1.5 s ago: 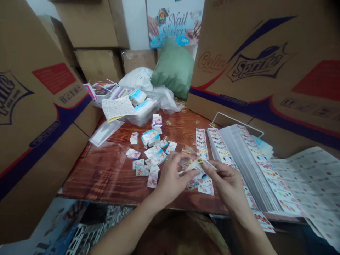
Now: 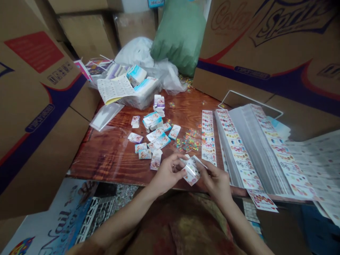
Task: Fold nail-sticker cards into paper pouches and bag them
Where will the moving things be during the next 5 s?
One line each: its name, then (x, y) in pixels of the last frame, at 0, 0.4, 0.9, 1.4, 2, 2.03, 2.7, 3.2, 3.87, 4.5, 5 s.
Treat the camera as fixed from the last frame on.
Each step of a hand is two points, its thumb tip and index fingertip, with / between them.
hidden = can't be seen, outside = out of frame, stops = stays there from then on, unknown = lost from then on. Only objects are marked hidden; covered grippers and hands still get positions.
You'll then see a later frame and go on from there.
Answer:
blue and white paper pouch: (198, 169) (198, 169) (183, 161) (186, 170) (174, 173) (174, 174) (168, 171) (173, 168) (174, 168) (177, 172) (179, 176)
long nail-sticker strip: (191, 171) (190, 170) (202, 170) (194, 165) (181, 169) (180, 169) hidden hidden hidden hidden hidden
tiny clear packet of colorful beads: hidden hidden hidden hidden hidden hidden (178, 147) (179, 165) hidden hidden hidden
left hand: (191, 173)/(188, 161) (190, 170)/(185, 163) (186, 167)/(183, 160) (183, 176)/(185, 162) (176, 179)/(175, 165) (177, 180)/(176, 166) (171, 169)/(170, 168) (176, 167)/(174, 164) (179, 168)/(177, 164) (179, 171)/(180, 165) (177, 168)/(176, 166)
right hand: (197, 166)/(192, 161) (194, 172)/(188, 166) (202, 171)/(199, 170) (196, 167)/(193, 166) (181, 167)/(179, 170) (180, 168)/(179, 171) (178, 154)/(177, 155) (182, 161)/(182, 163) (182, 165)/(180, 164) (183, 167)/(181, 166) (183, 168)/(183, 167)

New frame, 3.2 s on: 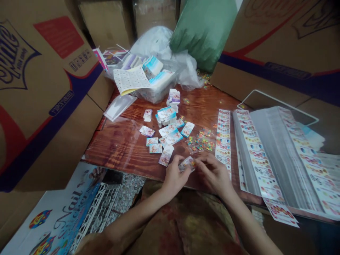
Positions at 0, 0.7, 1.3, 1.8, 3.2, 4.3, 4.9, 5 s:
blue and white paper pouch: (186, 165) (189, 166) (192, 170) (194, 174) (133, 147) (132, 150) stops
long nail-sticker strip: hidden hidden hidden hidden (250, 135) (221, 146) (231, 157) (224, 151)
left hand: (189, 165)/(186, 161) (192, 166)/(191, 162) (192, 169)/(194, 164) (190, 166)/(190, 164) (134, 145)/(130, 141) (233, 127)/(227, 128) (228, 149)/(233, 154) (227, 151)/(225, 145)
right hand: (197, 160)/(196, 162) (197, 163)/(194, 162) (197, 166)/(195, 164) (197, 167)/(197, 165) (245, 142)/(260, 137) (246, 144)/(244, 138) (230, 152)/(228, 145) (233, 152)/(225, 149)

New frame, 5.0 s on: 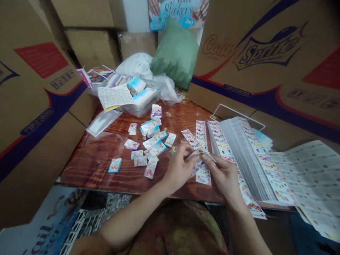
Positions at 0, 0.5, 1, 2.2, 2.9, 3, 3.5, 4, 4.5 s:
long nail-sticker strip: (197, 157) (190, 175) (181, 178) (184, 178) (179, 178) (179, 177) (185, 175) (182, 174) (180, 173)
left hand: (198, 157)/(197, 152) (191, 164)/(191, 166) (186, 171)/(186, 173) (185, 182)/(184, 183) (187, 182)/(183, 181) (186, 180)/(181, 179) (157, 170)/(149, 166) (157, 176)/(153, 169) (146, 166)/(143, 156)
right hand: (202, 157)/(198, 155) (191, 174)/(187, 162) (186, 177)/(182, 167) (187, 174)/(184, 169) (184, 180)/(179, 173) (182, 183)/(178, 174) (184, 175)/(185, 179) (182, 175)/(183, 176) (180, 175)/(182, 179)

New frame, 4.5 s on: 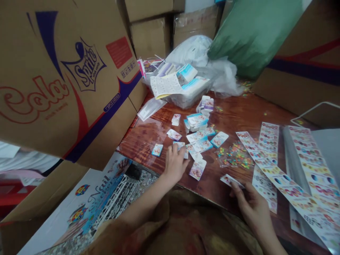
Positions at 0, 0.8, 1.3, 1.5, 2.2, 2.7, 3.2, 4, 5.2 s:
long nail-sticker strip: (231, 181) (232, 181) (230, 181) (230, 182) (234, 182) (238, 179) (241, 186) (224, 182) hidden
blue and white paper pouch: hidden hidden hidden hidden (199, 138) (229, 182) (225, 184) (226, 190) (225, 183)
small closed blue and white pouch: (179, 145) (175, 145) (160, 146) (161, 145) (159, 150) stops
small closed blue and white pouch: (183, 153) (181, 147) (160, 144) (160, 144) (159, 147) stops
left hand: (188, 159)/(186, 149) (183, 152)/(182, 143) (163, 148)/(157, 144) (165, 146)/(158, 138) (199, 141)/(199, 137) (232, 189)/(233, 175) (224, 191)/(223, 167) (231, 187)/(225, 179) (222, 183)/(223, 175)
right hand: (232, 184)/(232, 189) (232, 184)/(233, 191) (230, 184)/(231, 189) (231, 184)/(229, 185) (236, 183)/(232, 186) (240, 181)/(233, 179) (242, 188)/(237, 187) (233, 182)/(228, 186) (230, 179)/(223, 179)

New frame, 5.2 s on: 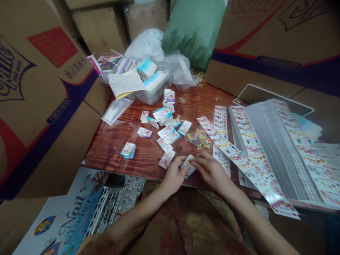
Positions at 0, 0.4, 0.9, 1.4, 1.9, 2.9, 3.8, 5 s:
long nail-sticker strip: (239, 159) (239, 159) (239, 159) (239, 159) (239, 159) (228, 140) (200, 170) (198, 172)
blue and white paper pouch: (188, 166) (191, 168) (194, 174) (191, 176) (186, 174) (143, 153) (143, 156) (143, 156)
left hand: (189, 166)/(189, 159) (189, 164)/(188, 157) (190, 166)/(193, 164) (185, 166)/(185, 163) (180, 163)/(185, 161) (146, 152)/(141, 147) (202, 165)/(199, 158) (201, 175)/(194, 164)
right hand: (193, 162)/(189, 163) (194, 166)/(191, 167) (197, 163)/(193, 159) (193, 169)/(191, 167) (189, 174)/(182, 166) (231, 146)/(231, 137) (210, 159)/(208, 159) (204, 167)/(200, 164)

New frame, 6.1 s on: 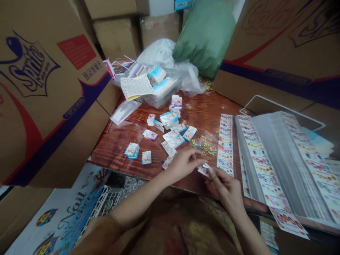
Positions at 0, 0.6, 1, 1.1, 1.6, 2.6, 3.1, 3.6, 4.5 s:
long nail-sticker strip: (205, 170) (216, 168) (216, 165) (217, 166) (216, 169) (195, 167) (193, 163) hidden hidden
blue and white paper pouch: (190, 133) (192, 131) (202, 143) (203, 154) (200, 170) (191, 172) (189, 170) (192, 170) (196, 174)
tiny clear packet of colorful beads: hidden hidden hidden hidden hidden hidden (204, 147) (198, 171) hidden
left hand: (205, 158)/(203, 154) (192, 137)/(195, 130) (199, 142)/(203, 135) (203, 152)/(204, 145) (203, 171)/(201, 167) (194, 166)/(191, 170) (191, 163)/(189, 167) (197, 169)/(196, 170) (197, 176)/(200, 173)
right hand: (208, 171)/(204, 171) (219, 168)/(215, 171) (220, 164)/(215, 167) (220, 164)/(215, 168) (215, 169)/(212, 166) (193, 148)/(191, 146) (206, 147)/(204, 145) (201, 169)/(194, 167) (203, 172)/(199, 172)

